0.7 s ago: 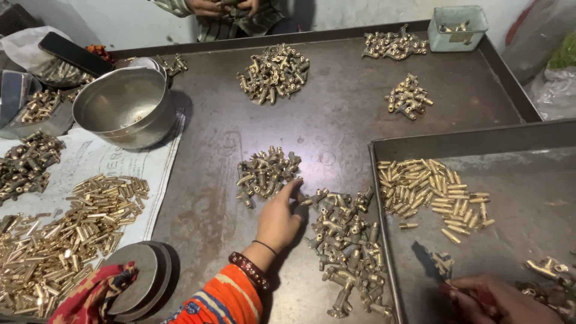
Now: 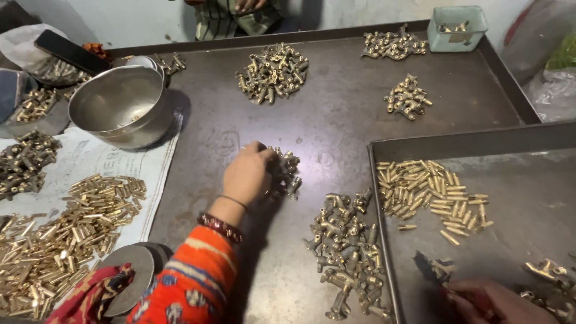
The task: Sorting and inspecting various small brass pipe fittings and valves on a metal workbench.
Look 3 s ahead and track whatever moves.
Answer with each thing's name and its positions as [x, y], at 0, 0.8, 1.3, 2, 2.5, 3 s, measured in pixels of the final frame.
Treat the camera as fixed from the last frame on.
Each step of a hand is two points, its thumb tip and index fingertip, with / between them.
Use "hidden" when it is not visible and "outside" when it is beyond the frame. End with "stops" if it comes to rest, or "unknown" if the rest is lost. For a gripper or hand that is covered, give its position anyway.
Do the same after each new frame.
red and dark patterned cloth: [443, 277] [453, 287] [449, 298] [510, 272] [495, 283] [489, 282]
small brass valve fitting: hidden hidden hidden hidden [331, 197] [301, 186]
left hand: [266, 172]/[275, 159] [414, 229]/[412, 227] [448, 307]/[457, 300] [325, 193]/[335, 181] [324, 194]/[325, 192] [305, 204]/[296, 202]
right hand: [455, 299]/[453, 285] [455, 301]/[449, 293] [474, 314]/[481, 299] [526, 276]/[516, 278] [504, 290]/[501, 287] [496, 289]/[494, 287]

